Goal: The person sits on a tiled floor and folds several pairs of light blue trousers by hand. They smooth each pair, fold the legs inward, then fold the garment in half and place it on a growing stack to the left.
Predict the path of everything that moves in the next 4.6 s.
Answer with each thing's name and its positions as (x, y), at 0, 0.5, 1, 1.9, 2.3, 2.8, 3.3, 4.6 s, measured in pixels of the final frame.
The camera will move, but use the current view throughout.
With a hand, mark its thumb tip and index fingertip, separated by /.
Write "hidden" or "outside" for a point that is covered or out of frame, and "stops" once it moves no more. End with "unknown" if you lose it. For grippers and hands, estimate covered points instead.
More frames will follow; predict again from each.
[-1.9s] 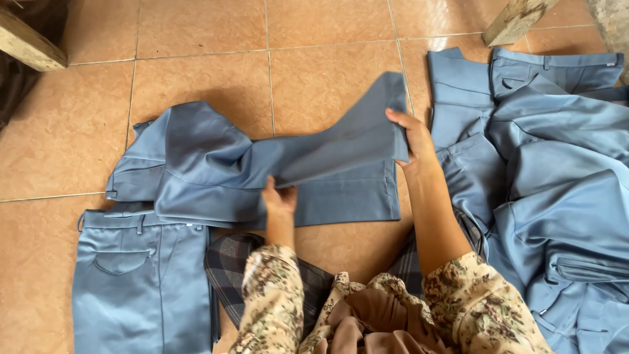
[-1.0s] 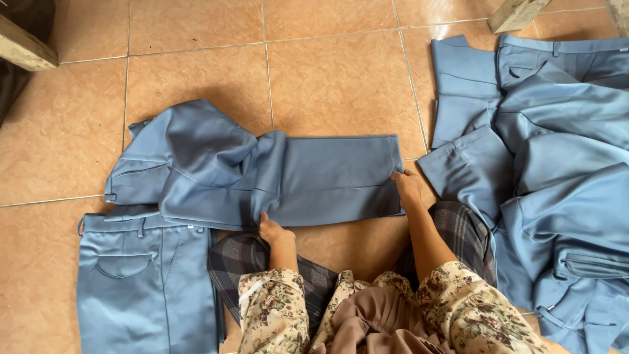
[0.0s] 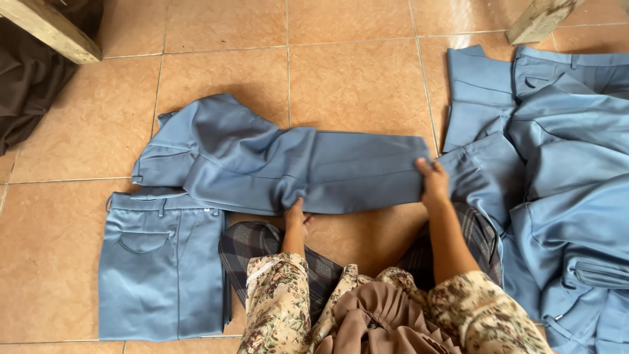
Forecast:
light blue trousers: (280, 169) (331, 161) (337, 160) (314, 168) (299, 167) (298, 165) (335, 166) (375, 163)
left hand: (302, 195)/(298, 205) (338, 200)/(342, 195) (352, 208)/(351, 207) (403, 248)/(406, 227) (382, 237)/(380, 236) (298, 189)/(292, 176) (329, 196)/(324, 186) (258, 193)/(253, 187)
right hand: (419, 158)/(424, 157) (536, 157)/(537, 159) (542, 152)/(542, 156) (409, 116)/(418, 116) (358, 165)/(355, 156) (401, 187)/(418, 183) (450, 167)/(461, 153) (347, 210)/(343, 188)

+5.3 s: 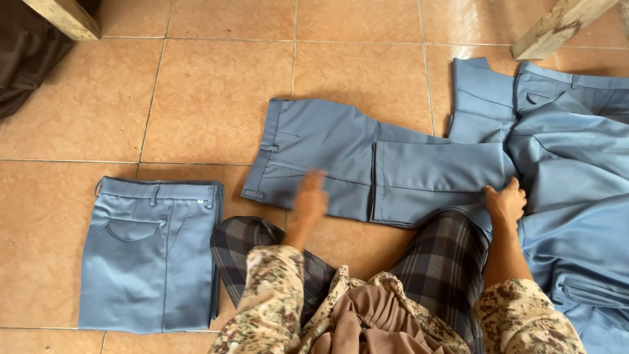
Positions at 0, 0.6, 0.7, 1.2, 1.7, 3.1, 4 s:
light blue trousers: (375, 169) (380, 174) (380, 178) (344, 175) (344, 176) (350, 164) (360, 176)
left hand: (325, 193)/(323, 171) (390, 230)/(381, 204) (393, 231)/(388, 211) (389, 247)/(388, 252) (301, 191)/(304, 191) (397, 196)/(398, 198) (299, 178)/(295, 182)
right hand: (486, 187)/(514, 180) (497, 171)/(502, 149) (456, 156)/(471, 133) (337, 200)/(342, 178) (339, 239)/(345, 204) (376, 208)/(378, 212) (322, 235)/(318, 221)

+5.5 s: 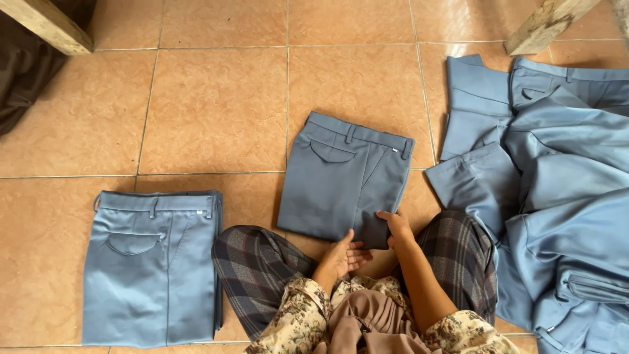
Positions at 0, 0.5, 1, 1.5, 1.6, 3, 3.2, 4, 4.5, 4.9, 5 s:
light blue trousers: (346, 181) (339, 182) (329, 198) (112, 290) (116, 297) (143, 254) stops
light blue trousers: (575, 226) (575, 226) (575, 226) (575, 226) (575, 226) (575, 226) (575, 226) (575, 226) (617, 267) (590, 249) (600, 242)
left hand: (353, 228)/(363, 244) (335, 215)/(329, 218) (308, 214)/(299, 205) (148, 324)/(134, 320) (155, 328)/(143, 326) (242, 199)/(216, 187) (268, 192)/(247, 179) (468, 208)/(463, 184) (517, 247)/(521, 213) (519, 213)/(502, 206) (533, 204)/(508, 206)
right hand: (374, 208)/(395, 200) (363, 207)/(373, 206) (384, 157)/(389, 155) (186, 181)/(198, 161) (185, 206)/(201, 182) (259, 190)/(257, 167) (284, 185)/(287, 161) (475, 202)/(494, 188) (608, 276)/outside (613, 221)/(618, 214) outside

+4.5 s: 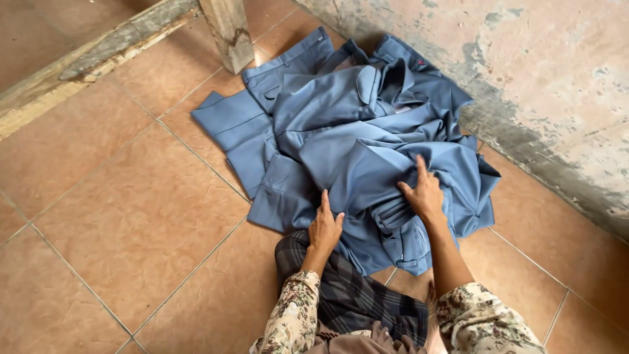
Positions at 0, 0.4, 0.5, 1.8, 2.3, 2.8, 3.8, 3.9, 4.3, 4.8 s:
light blue trousers: (393, 182) (369, 188) (364, 185) (361, 176) (318, 206) (298, 224) (244, 251) (243, 255) (198, 278) (121, 337)
left hand: (341, 216)/(324, 191) (316, 200)/(311, 196) (308, 197)/(310, 196) (228, 193)/(233, 196) (175, 253)/(191, 254) (159, 277)/(175, 277) (141, 331)/(174, 332) (152, 317)/(184, 311) outside outside
right hand: (399, 185)/(418, 157) (372, 149)/(374, 139) (368, 135)/(371, 127) (298, 93)/(305, 89) (206, 254)/(201, 224) (207, 286)/(200, 269) (198, 304)/(185, 299) (198, 319)/(183, 304) (217, 306)/(195, 300) (227, 317)/(204, 306)

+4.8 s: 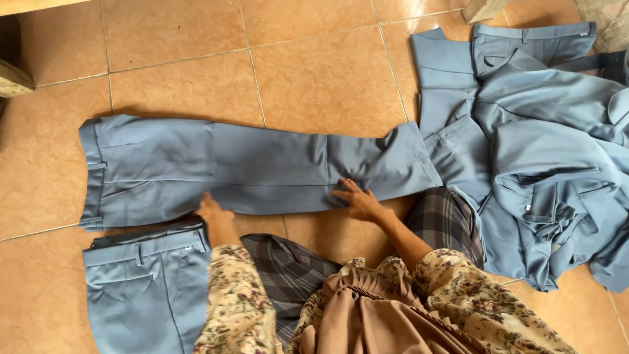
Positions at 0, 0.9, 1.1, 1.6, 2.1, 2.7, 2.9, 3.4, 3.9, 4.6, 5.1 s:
light blue trousers: (260, 172) (253, 170) (261, 167) (260, 170) (284, 176) (281, 175) (282, 174) (332, 177) (329, 180) (335, 173) (300, 191)
left hand: (215, 192)/(198, 198) (280, 194)/(282, 198) (273, 197)/(275, 201) (322, 199)/(317, 189) (373, 229)/(367, 201) (348, 227)/(353, 227) (300, 206)/(288, 193) (342, 213)/(339, 195) (363, 233)/(351, 235) (293, 202)/(272, 198) (282, 215)/(271, 213)
right hand: (347, 212)/(332, 193) (426, 129)/(431, 124) (443, 126)/(449, 121) (419, 171)/(431, 165) (430, 153)/(427, 134) (359, 181)/(367, 164) (384, 200)/(403, 180) (421, 169)/(426, 159) (308, 186)/(314, 167) (345, 235)/(343, 199) (350, 233)/(329, 207)

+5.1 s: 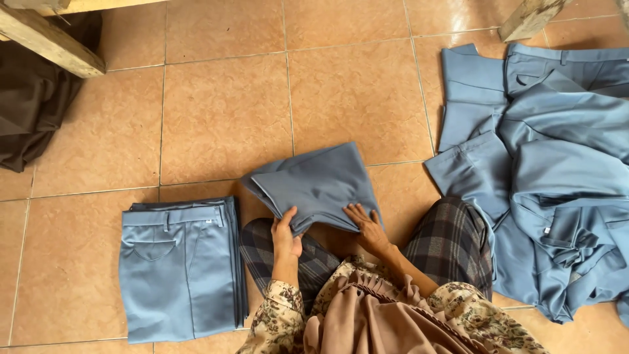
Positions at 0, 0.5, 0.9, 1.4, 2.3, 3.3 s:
light blue trousers: (316, 187) (347, 173) (348, 174) (337, 189) (176, 274) (164, 279)
left hand: (296, 206)/(287, 204) (350, 221)/(353, 248) (331, 207)/(331, 209) (317, 207)/(295, 194) (193, 321)/(175, 328) (207, 246)/(180, 244)
right hand: (360, 235)/(343, 207) (359, 205)/(354, 211) (359, 207)/(353, 210) (383, 155)/(389, 157) (218, 224)/(229, 203) (221, 226)/(208, 207)

